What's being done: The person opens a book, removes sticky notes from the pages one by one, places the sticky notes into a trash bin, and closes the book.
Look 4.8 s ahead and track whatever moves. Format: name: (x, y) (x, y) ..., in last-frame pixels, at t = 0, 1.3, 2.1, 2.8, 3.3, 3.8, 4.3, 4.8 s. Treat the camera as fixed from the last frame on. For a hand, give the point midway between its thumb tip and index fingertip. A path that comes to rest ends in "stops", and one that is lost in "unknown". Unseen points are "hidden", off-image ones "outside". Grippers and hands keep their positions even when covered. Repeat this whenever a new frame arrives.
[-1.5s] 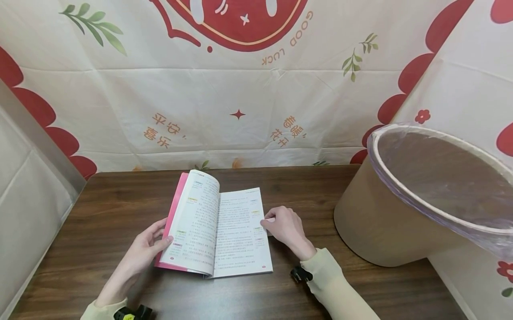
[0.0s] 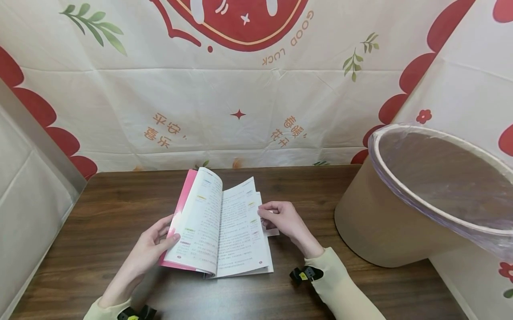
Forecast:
narrow pink sticky tab: (260, 212) (241, 208) (231, 206) (228, 209) (230, 208) (235, 208) (250, 209) (260, 214)
left hand: (189, 226) (216, 230) (225, 228) (226, 231) (225, 230) (223, 230) (211, 227) (198, 225)
right hand: (266, 211) (245, 208) (233, 208) (230, 209) (234, 209) (239, 209) (254, 209) (268, 211)

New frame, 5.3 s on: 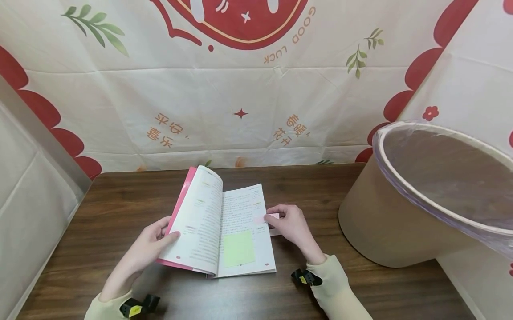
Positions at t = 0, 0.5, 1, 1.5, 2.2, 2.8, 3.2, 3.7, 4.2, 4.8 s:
left hand: (191, 226) (186, 229) (183, 232) stops
right hand: (274, 216) (274, 220) (274, 220) (275, 219) (262, 227) (250, 246) (246, 254) (246, 258) (246, 257) (249, 249)

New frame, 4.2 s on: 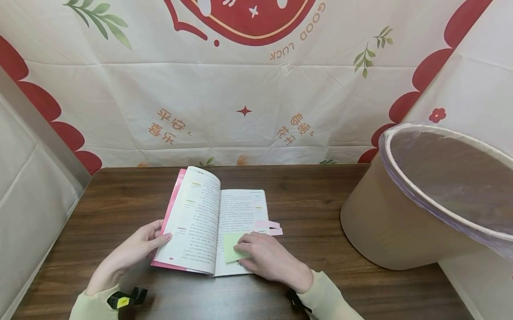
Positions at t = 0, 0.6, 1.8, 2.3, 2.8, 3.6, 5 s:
green square sticky note: (237, 247) (236, 241) (237, 239) (240, 238) (244, 235) (249, 233) (259, 220)
right hand: (247, 257) (250, 249) (253, 242) (255, 240) (260, 236) (265, 233) (277, 221)

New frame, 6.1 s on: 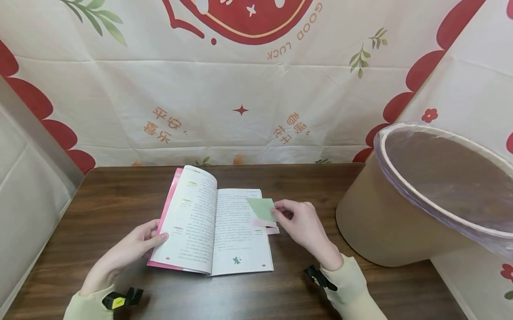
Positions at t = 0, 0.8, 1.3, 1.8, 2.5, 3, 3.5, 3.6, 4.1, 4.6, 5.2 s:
green square sticky note: (262, 209) (278, 183) (280, 168) (300, 159) (371, 123) (402, 111) (422, 120) (423, 123) (422, 144) (418, 163) (418, 172)
right hand: (281, 210) (297, 187) (301, 170) (324, 162) (402, 128) (450, 124) (459, 122) (456, 123) (455, 145) (438, 162) (434, 170)

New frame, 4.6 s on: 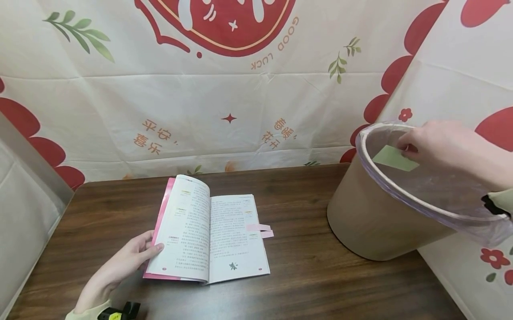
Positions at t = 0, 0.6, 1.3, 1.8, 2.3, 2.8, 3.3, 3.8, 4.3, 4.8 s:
right hand: (412, 156) (410, 164) (415, 154) (387, 134) (349, 150) (316, 171) (297, 191) (281, 208) (271, 216) (267, 221)

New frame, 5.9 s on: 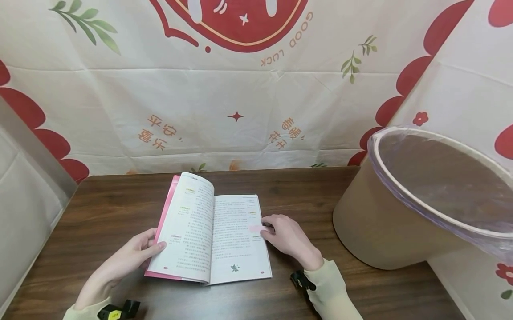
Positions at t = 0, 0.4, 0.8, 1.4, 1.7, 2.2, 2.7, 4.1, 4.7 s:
narrow pink sticky tab: (261, 228) (261, 227) (261, 226) (262, 226) (261, 228) (261, 229) (261, 229) (268, 223) (275, 219)
right hand: (270, 227) (269, 227) (271, 228) (272, 229) (273, 230) (272, 232) (273, 231) (279, 227) (285, 222)

